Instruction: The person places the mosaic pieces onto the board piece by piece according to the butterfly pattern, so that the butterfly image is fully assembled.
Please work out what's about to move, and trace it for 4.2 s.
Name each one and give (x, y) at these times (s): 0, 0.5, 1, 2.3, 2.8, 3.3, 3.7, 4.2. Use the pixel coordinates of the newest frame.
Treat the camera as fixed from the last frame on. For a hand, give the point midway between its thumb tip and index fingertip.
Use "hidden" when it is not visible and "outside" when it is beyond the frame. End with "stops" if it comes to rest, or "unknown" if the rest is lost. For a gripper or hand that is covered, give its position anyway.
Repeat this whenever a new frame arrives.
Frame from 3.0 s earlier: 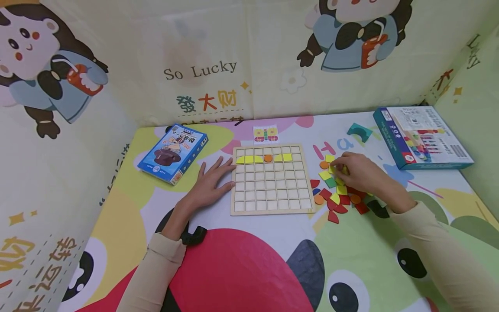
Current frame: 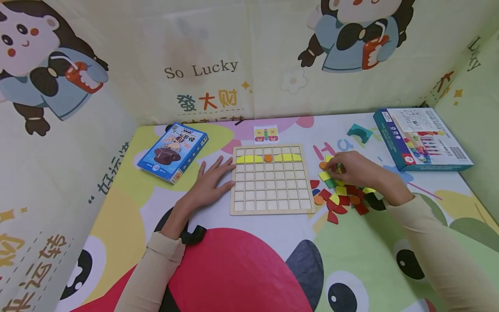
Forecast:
yellow square mosaic tile: (325, 175) (319, 174) (317, 173) (244, 168) (240, 166) stops
right hand: (329, 175) (322, 176) (321, 177) (247, 170) (240, 169) (243, 170) (272, 167) (317, 167)

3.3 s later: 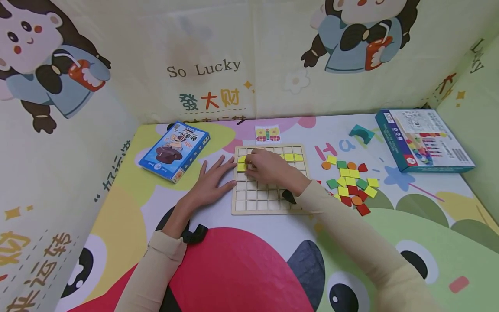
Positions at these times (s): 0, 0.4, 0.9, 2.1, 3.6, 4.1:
orange round mosaic tile: (326, 166) (326, 166) hidden (295, 162) (252, 165) (252, 166)
right hand: (245, 169) (274, 167) (319, 167) (294, 167) (249, 169) (249, 169)

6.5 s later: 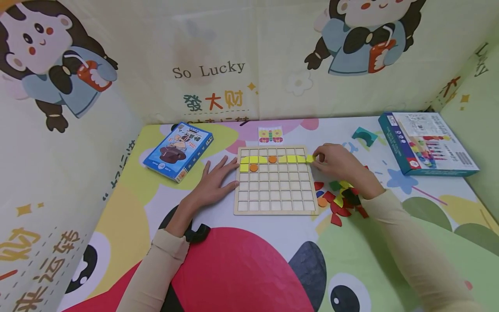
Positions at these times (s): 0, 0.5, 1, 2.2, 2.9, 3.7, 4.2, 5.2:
yellow square mosaic tile: (310, 159) (278, 161) (264, 166) stops
green square mosaic tile: (344, 166) (344, 166) (344, 166) (344, 166) (341, 165) (337, 163) (335, 163) (297, 163)
right hand: (314, 163) (281, 166) (266, 169) (283, 167) (342, 167) (338, 166) (339, 167) (300, 168)

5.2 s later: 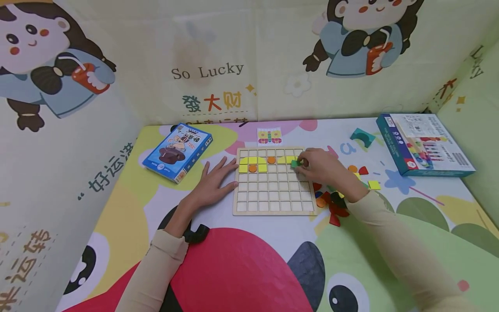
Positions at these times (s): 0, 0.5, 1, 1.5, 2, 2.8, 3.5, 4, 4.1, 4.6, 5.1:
green square mosaic tile: (295, 164) (273, 166) stops
yellow square mosaic tile: (343, 173) (343, 173) (343, 173) (343, 173) (343, 173) (343, 173) (342, 173) (329, 178) (329, 178) (329, 177) (325, 172)
right hand: (298, 168) (275, 170) (273, 171) (275, 170) (307, 170) (346, 175) (347, 176) (337, 173) (334, 173) (332, 184) (328, 177)

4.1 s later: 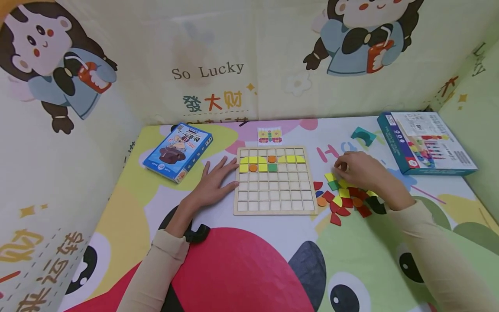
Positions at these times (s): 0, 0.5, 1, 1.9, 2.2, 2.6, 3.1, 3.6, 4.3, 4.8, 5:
yellow square mosaic tile: (330, 177) (330, 176) (325, 171) (286, 165) (283, 166) stops
orange round mosaic tile: (353, 168) (353, 168) (353, 168) (353, 168) (353, 168) (353, 168) hidden hidden (351, 166) (318, 165) (300, 166)
right hand: (335, 173) (333, 184) (329, 176) (290, 170) (285, 170) (288, 170) (337, 166) (355, 171) (354, 171) (319, 169) (302, 169)

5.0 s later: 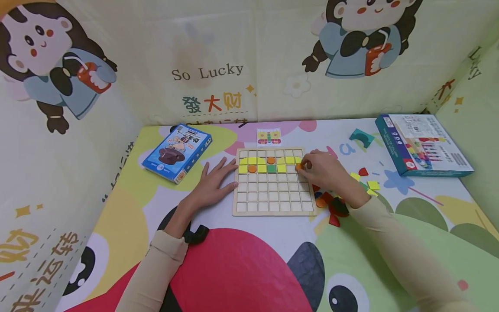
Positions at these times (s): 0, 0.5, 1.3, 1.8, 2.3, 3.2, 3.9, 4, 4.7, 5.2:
yellow square mosaic tile: (355, 176) (355, 176) (355, 176) (355, 176) (352, 174) (321, 170) (301, 167) stops
right hand: (301, 170) (291, 170) (326, 170) (358, 177) (357, 179) (325, 175) (304, 171) (303, 171) (320, 173) (339, 185)

